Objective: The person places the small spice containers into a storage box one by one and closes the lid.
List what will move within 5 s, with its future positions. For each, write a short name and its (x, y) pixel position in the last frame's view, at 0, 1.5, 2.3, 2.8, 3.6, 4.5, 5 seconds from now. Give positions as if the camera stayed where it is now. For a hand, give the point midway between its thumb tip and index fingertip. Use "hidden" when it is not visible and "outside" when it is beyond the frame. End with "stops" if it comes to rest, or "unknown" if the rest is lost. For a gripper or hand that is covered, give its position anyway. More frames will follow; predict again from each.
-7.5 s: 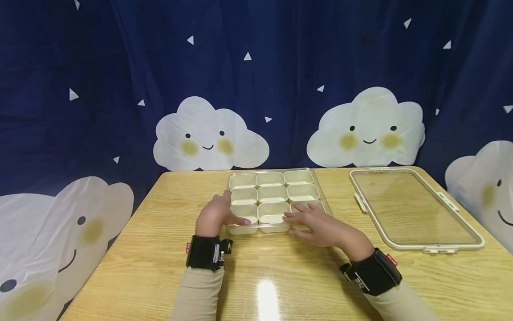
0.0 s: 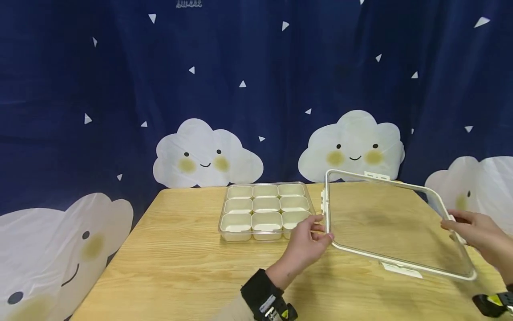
clear lid with white rim and latches: (390, 224) (268, 197) (268, 202) stops
left hand: (331, 228) (224, 213) (223, 217) (224, 218) (223, 217) (234, 206) (234, 205)

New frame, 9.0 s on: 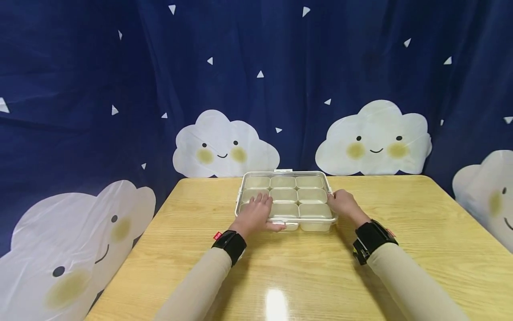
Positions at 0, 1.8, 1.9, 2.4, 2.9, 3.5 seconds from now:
clear lid with white rim and latches: (285, 195) (290, 226) (290, 226) (291, 226) (292, 225) (289, 213)
clear storage box with nine small containers: (285, 203) (290, 232) (290, 233) (291, 232) (292, 232) (289, 220)
left hand: (280, 212) (282, 247) (282, 247) (282, 247) (282, 246) (284, 233)
right hand: (333, 200) (339, 218) (333, 214) (282, 199) (283, 198) (291, 206)

